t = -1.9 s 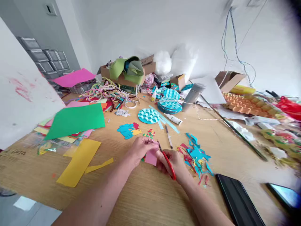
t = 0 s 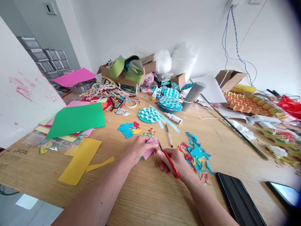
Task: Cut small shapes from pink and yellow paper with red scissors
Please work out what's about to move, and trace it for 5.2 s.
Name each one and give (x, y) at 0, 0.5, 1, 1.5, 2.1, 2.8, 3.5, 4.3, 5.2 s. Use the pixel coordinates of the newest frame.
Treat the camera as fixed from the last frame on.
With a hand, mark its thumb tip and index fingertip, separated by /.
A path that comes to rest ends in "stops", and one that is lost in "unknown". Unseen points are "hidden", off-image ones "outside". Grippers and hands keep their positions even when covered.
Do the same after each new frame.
small pink paper piece: (149, 151) (149, 151) (148, 149) (149, 148) (154, 138) (152, 136) (152, 136) (153, 135) (155, 134)
left hand: (160, 145)/(157, 148) (161, 146)/(157, 147) (159, 146)/(155, 149) (158, 141)/(157, 145) (161, 144)/(161, 139) (161, 142)/(161, 142) (161, 143)/(161, 141) (160, 142)/(160, 144) (159, 141)/(159, 144)
right hand: (154, 152)/(162, 164) (153, 152)/(163, 164) (154, 154)/(163, 166) (154, 155)/(165, 166) (159, 147)/(163, 162) (154, 149)/(161, 163) (155, 150)/(160, 162) (154, 151)/(162, 164) (154, 152)/(162, 164)

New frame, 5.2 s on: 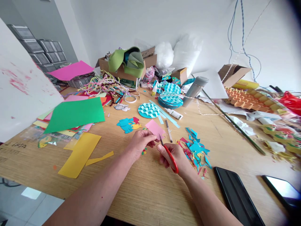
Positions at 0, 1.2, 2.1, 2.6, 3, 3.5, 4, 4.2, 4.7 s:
small pink paper piece: (155, 129) (154, 130) (158, 129) (158, 129) (160, 129) (161, 130) (165, 132) (165, 133) (169, 135)

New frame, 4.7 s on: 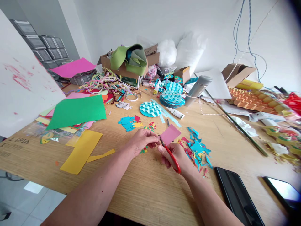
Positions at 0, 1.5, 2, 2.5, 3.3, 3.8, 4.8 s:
small pink paper piece: (170, 134) (171, 146) stops
right hand: (154, 149)/(163, 159) (154, 150)/(159, 154) (154, 149)/(159, 155) (155, 150)/(160, 156) stops

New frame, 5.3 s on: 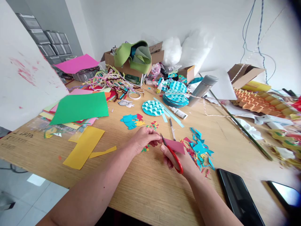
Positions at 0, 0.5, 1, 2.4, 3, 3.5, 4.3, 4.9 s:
red-handled scissors: (172, 154) (172, 154) (172, 154) (164, 165) (168, 176) (168, 176) (172, 177) (170, 140)
small pink paper piece: (175, 146) (176, 146) (176, 145) hidden (154, 138) (156, 140) (156, 140) (154, 135)
left hand: (162, 138)/(161, 139) (163, 138)/(162, 140) (162, 138)/(161, 139) (162, 152)/(163, 150) (158, 127)/(153, 126) (160, 131)/(155, 128) (160, 130)/(155, 128) (157, 124)/(153, 124)
right hand: (157, 149)/(164, 158) (157, 148)/(164, 157) (157, 148)/(166, 161) (148, 164)/(160, 173) (164, 182)/(173, 171) (163, 185)/(172, 177) (173, 179)/(173, 174) (156, 140)/(163, 139)

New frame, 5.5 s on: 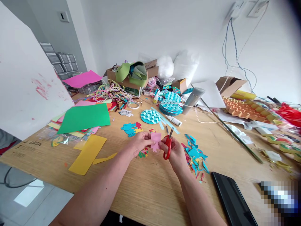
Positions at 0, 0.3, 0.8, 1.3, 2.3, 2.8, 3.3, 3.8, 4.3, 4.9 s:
red-handled scissors: (168, 144) (165, 145) (168, 145) (163, 151) stops
small pink paper piece: (156, 141) (152, 134) (152, 134) (145, 128) (146, 131) stops
left hand: (158, 143)/(157, 140) (156, 137)/(154, 134) (158, 143)/(159, 141) (154, 134)/(152, 132) (155, 137)/(154, 138) stops
right hand: (157, 142)/(162, 142) (155, 144)/(159, 144) (157, 142)/(161, 143) (153, 145)/(157, 154) (150, 148)/(156, 156) stops

